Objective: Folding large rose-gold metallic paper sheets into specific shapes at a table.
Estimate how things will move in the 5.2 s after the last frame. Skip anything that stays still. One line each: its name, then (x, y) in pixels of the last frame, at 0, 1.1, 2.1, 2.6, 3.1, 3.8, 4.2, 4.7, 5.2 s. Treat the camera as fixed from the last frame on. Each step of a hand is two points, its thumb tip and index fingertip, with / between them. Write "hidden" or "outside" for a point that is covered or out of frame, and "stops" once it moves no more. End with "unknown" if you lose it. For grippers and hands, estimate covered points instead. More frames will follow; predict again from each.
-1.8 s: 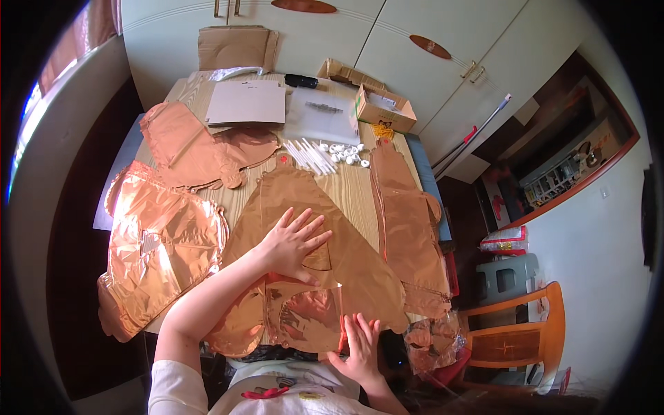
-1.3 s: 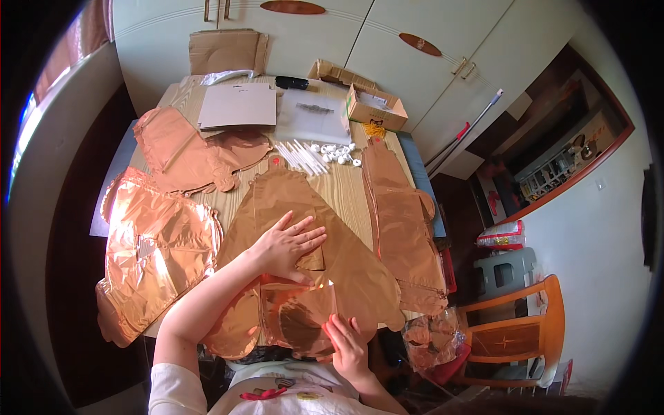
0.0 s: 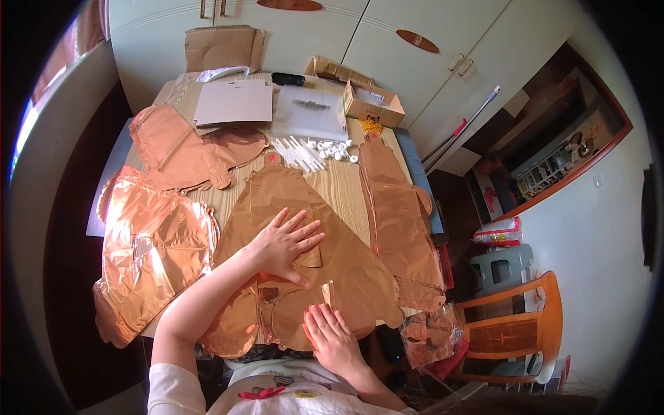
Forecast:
right hand: (310, 340)/(308, 311) (331, 322)/(327, 296) (328, 334)/(326, 283) (323, 310)/(322, 270) (328, 333)/(327, 271) (326, 326)/(334, 318) (295, 334)/(299, 331) (326, 320)/(324, 300) (327, 326)/(323, 306)

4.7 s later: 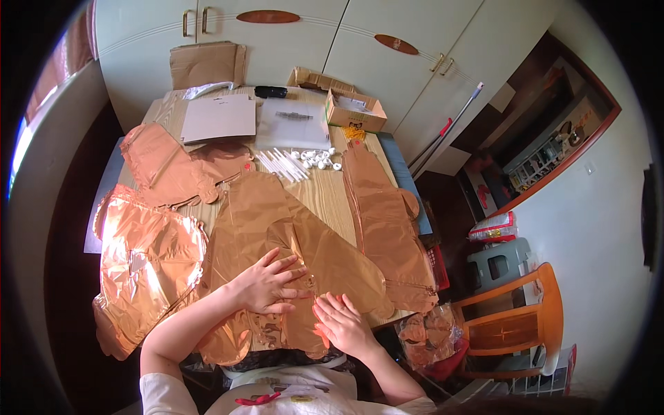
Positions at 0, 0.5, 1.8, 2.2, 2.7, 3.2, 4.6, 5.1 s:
left hand: (294, 310)/(312, 294) (302, 314)/(314, 285) (298, 317)/(317, 292) (295, 316)/(317, 291) (297, 307)/(309, 284) (283, 272)/(275, 267) (305, 221)/(294, 219) (303, 219)/(296, 219)
right hand: (317, 326)/(314, 306) (319, 331)/(314, 313) (325, 302)/(323, 275) (361, 295)/(383, 286) (326, 311)/(337, 300) (304, 304)/(301, 295) (332, 307)/(318, 302) (329, 308)/(318, 302)

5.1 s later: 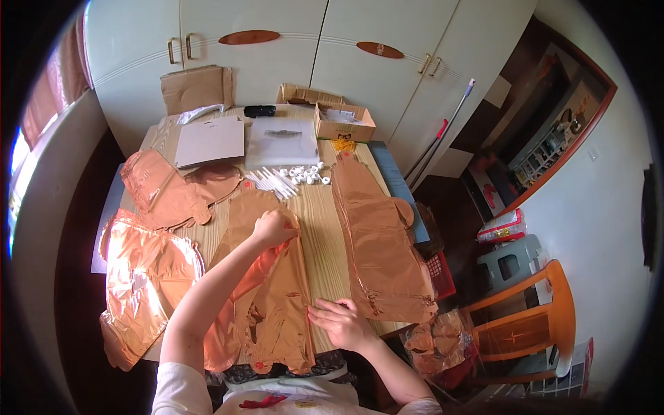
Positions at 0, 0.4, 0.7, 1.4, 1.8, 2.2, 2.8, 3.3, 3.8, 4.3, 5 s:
left hand: (296, 235)/(290, 235) (299, 234)/(289, 229) (297, 232)/(291, 221) (298, 314)/(297, 303) (300, 272)/(294, 271) (306, 276)/(299, 229) (304, 288)/(301, 225) (293, 269)/(281, 217) (245, 313)/(235, 266) (260, 316)/(252, 269) (260, 311)/(255, 267)

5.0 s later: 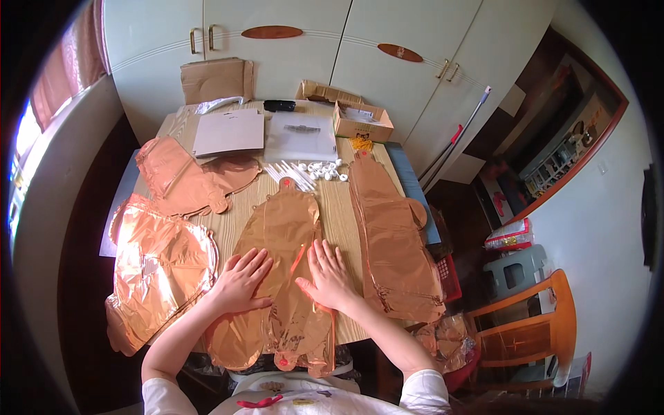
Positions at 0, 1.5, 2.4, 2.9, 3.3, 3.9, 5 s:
left hand: (271, 302)/(269, 258) (226, 355)/(230, 355) (226, 357)/(228, 353) (234, 362)/(236, 351) (229, 359)/(227, 353) (267, 312)/(265, 283) (274, 313)/(273, 283)
right hand: (297, 280)/(312, 244) (272, 328)/(269, 323) (275, 324)/(273, 318) (274, 324)/(274, 316) (323, 274)/(321, 252) (326, 299)/(329, 271) (298, 339)/(287, 313)

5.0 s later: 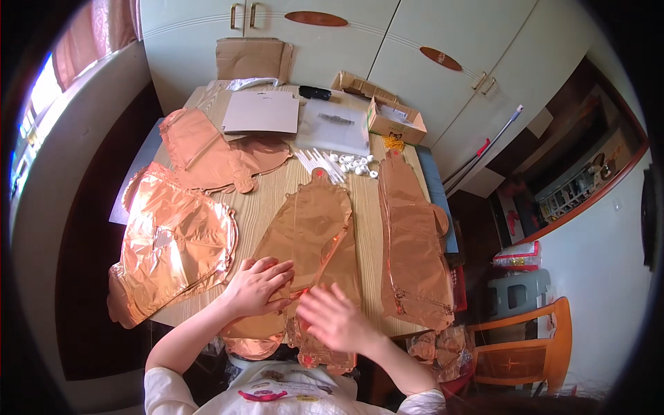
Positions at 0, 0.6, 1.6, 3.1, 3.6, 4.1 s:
left hand: (286, 302)/(290, 272) (288, 305)/(293, 273) (234, 337)/(238, 344) (277, 310)/(280, 279) (283, 308)/(292, 283) (284, 307)/(292, 282)
right hand: (308, 332)/(301, 304) (295, 350)/(284, 326) (294, 331)/(292, 318) (354, 275)/(359, 250) (344, 287)/(354, 259) (334, 293)/(344, 260)

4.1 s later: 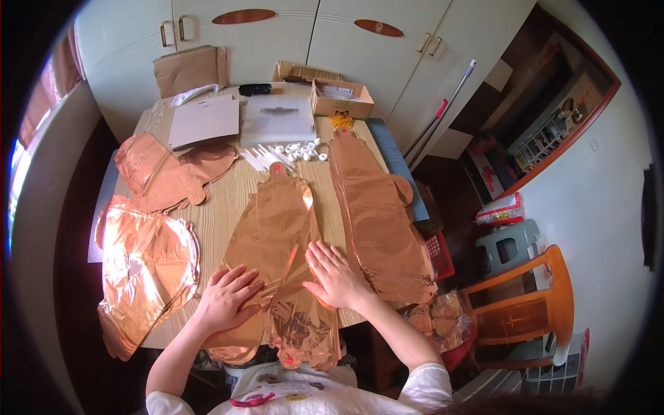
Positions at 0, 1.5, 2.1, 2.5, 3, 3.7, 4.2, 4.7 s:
left hand: (258, 308)/(260, 283) (259, 308)/(263, 285) (257, 308)/(263, 290) (258, 317)/(269, 300) stops
right hand: (305, 284)/(308, 250) (301, 298)/(305, 254) (305, 303)/(303, 258) (308, 306)/(308, 256) (309, 356)/(285, 334) (299, 356)/(286, 339) (412, 316)/(412, 309) (338, 309)/(337, 289)

